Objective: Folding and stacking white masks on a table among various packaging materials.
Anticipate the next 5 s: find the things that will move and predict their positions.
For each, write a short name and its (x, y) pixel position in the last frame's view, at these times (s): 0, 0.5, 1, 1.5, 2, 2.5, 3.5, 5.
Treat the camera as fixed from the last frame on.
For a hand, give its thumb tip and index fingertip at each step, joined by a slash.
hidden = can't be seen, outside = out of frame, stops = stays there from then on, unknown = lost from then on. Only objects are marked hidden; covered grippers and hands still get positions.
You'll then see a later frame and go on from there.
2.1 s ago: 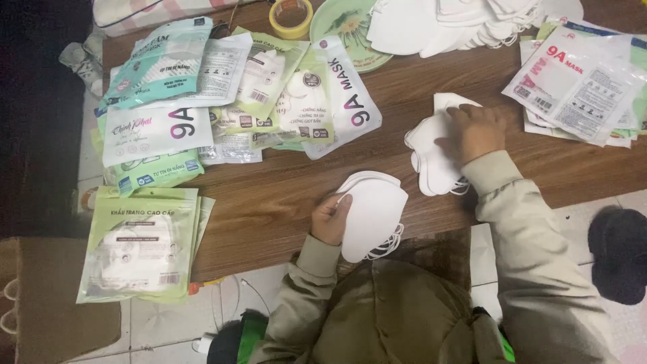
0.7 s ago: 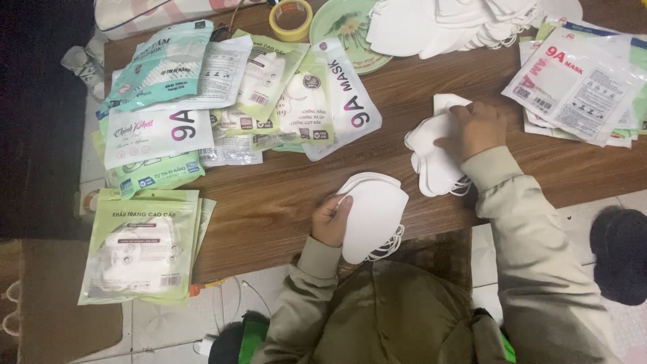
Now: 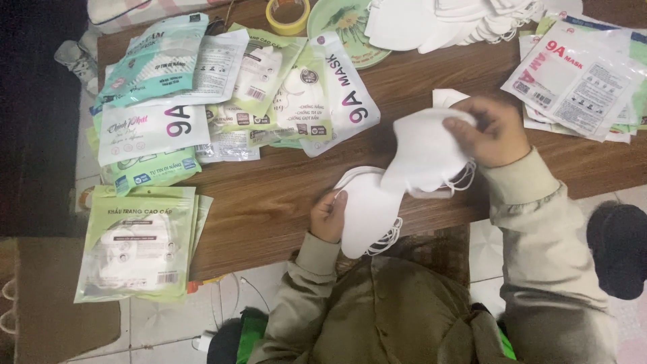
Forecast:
white folded mask: (430, 150) (374, 211) (370, 214) (372, 211) (371, 212) (372, 212) hidden hidden
white folded mask: hidden (440, 143) (440, 143) (435, 146) (434, 146) (434, 148) (373, 213) (372, 212)
right hand: (442, 126)/(441, 117) (380, 177)/(380, 173) (371, 177)/(372, 170) (439, 143)/(452, 107) (437, 145)/(451, 107) (458, 124)/(458, 116) (377, 180)/(376, 178) (440, 145)/(458, 108)

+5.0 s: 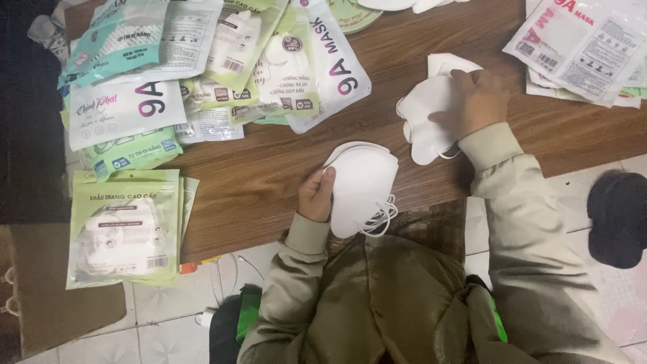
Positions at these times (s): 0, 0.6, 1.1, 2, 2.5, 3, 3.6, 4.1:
white folded mask: (429, 116) (428, 119) (429, 123) (385, 168) (362, 191) stops
right hand: (436, 117)/(455, 74) (438, 118)/(450, 85) (442, 106)/(447, 87) (399, 133)/(401, 124) (371, 157)/(372, 155) (416, 112)/(418, 104) (436, 111)/(456, 75) (454, 97)/(460, 91)

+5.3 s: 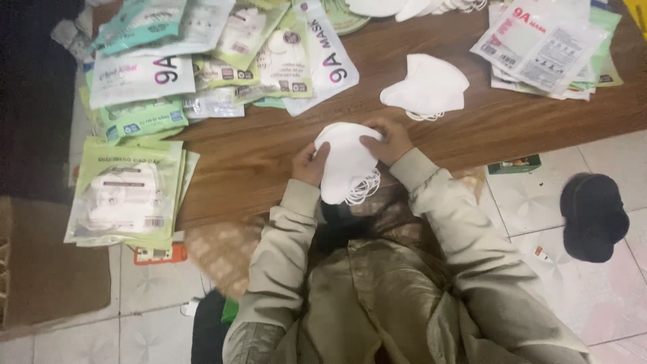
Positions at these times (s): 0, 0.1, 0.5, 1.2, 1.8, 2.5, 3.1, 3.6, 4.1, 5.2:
stack of white masks: (346, 162) (348, 163) (348, 160) (349, 129) (354, 131) (347, 132) (345, 132) (341, 137) (343, 131) (345, 130)
white folded mask: (346, 162) (348, 163) (347, 158) (350, 103) (357, 97) (346, 102) hidden hidden hidden hidden
white folded mask: (420, 93) (420, 93) (420, 93) (412, 93) (404, 94) (409, 63) (367, 135) (356, 135) (354, 128) (345, 127)
left hand: (326, 143)/(327, 142) (326, 144)/(327, 143) (329, 140)/(329, 138) (329, 112)/(327, 105) (330, 111)/(338, 113) (323, 114)/(329, 114) (328, 120)/(331, 116) (333, 123)/(335, 123) (330, 118)/(335, 121) (318, 118)/(322, 114)
right hand: (358, 136)/(362, 124) (367, 135)/(370, 119) (392, 123)/(391, 109) (417, 91)/(431, 59) (404, 89)/(421, 60) (420, 42)/(425, 39) (359, 108)/(362, 102) (341, 110)/(343, 106) (343, 101)/(336, 93) (367, 62)/(367, 57)

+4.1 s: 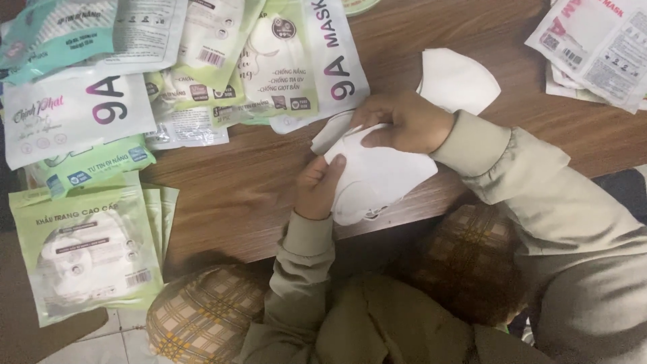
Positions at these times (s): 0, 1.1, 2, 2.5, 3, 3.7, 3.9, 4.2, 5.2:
stack of white masks: (359, 172) (360, 166) (355, 165) (338, 160) (306, 164) (329, 163) (339, 159) (338, 161) (330, 167)
white folded mask: (376, 176) (362, 169) (356, 168) (339, 161) hidden hidden hidden hidden hidden
small pile of white masks: (457, 81) (457, 81) (457, 81) (457, 81) (457, 81) (469, 61) (509, 30) (506, 38) (506, 38)
small bunch of white masks: hidden hidden hidden hidden (362, 176) (410, 162) (441, 118) (461, 103) (461, 103)
white folded mask: hidden hidden hidden hidden hidden hidden hidden (419, 88) (371, 146)
left hand: (342, 154)/(347, 153) (326, 154)/(329, 142) (320, 153)/(324, 140) (293, 154)/(303, 130) (288, 151)/(300, 142) (295, 151)/(297, 144) (306, 156)/(309, 140) stops
right hand: (360, 136)/(349, 122) (390, 72)/(390, 67) (415, 90)/(423, 45) (408, 66)/(414, 61) (350, 144)/(363, 113) (410, 120)/(415, 94) (456, 71)/(440, 40) (443, 59)/(441, 45) (379, 100)/(374, 96)

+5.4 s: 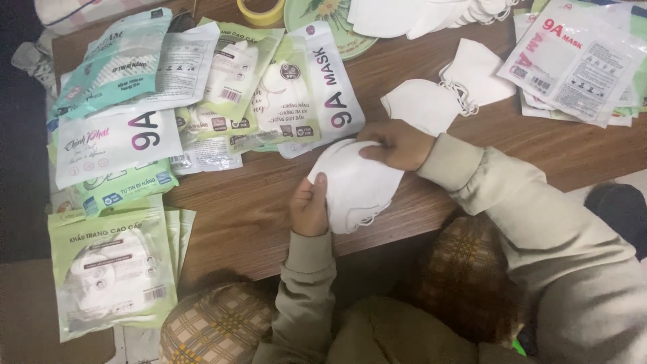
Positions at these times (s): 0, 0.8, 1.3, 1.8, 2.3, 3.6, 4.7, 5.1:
white folded mask: (423, 106) (423, 106) (406, 119) (405, 121) (406, 124) (406, 129) (406, 131) (398, 135)
left hand: (323, 173)/(329, 167) (330, 174)/(334, 169) (327, 173)/(331, 168) (328, 174)/(331, 168) (329, 175)/(332, 169) (327, 175)/(331, 169) (329, 181)/(314, 162) (330, 178)/(330, 168)
right hand: (361, 148)/(357, 141) (351, 156)/(351, 154) (396, 122)/(402, 97) (397, 125)/(412, 78) (392, 130)/(412, 81) (397, 135)/(409, 84) (413, 92)/(412, 91) (410, 93)/(403, 88)

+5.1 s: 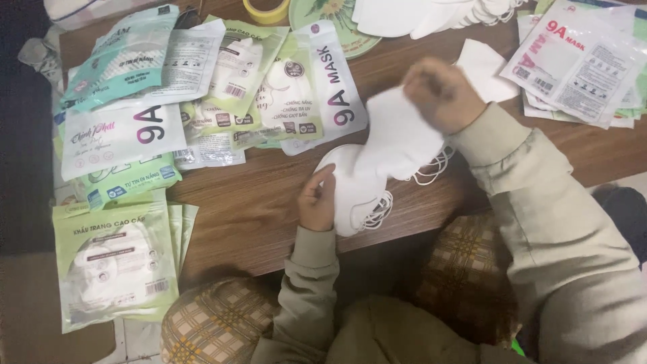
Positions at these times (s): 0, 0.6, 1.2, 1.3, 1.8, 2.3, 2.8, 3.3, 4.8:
white folded mask: (400, 133) (363, 199) (359, 194) (359, 193) (352, 190) (348, 190) hidden hidden hidden
white folded mask: hidden (426, 119) (409, 140) (409, 139) (408, 139) (408, 125) (364, 193) (352, 191) hidden
left hand: (332, 177)/(332, 167) (336, 178)/(337, 172) (329, 177)/(331, 171) (328, 175)/(330, 168) (320, 180)/(323, 171) (317, 177)/(323, 169) (329, 185)/(335, 181) (318, 177)/(326, 171) (321, 175)/(327, 172)
right hand: (413, 92)/(405, 87) (368, 132)/(365, 127) (401, 127)/(412, 95) (401, 127)/(412, 95) (405, 103)/(404, 101) (410, 84)/(411, 84) (348, 152)/(345, 149) (399, 113)/(396, 101) (413, 115)/(422, 105)

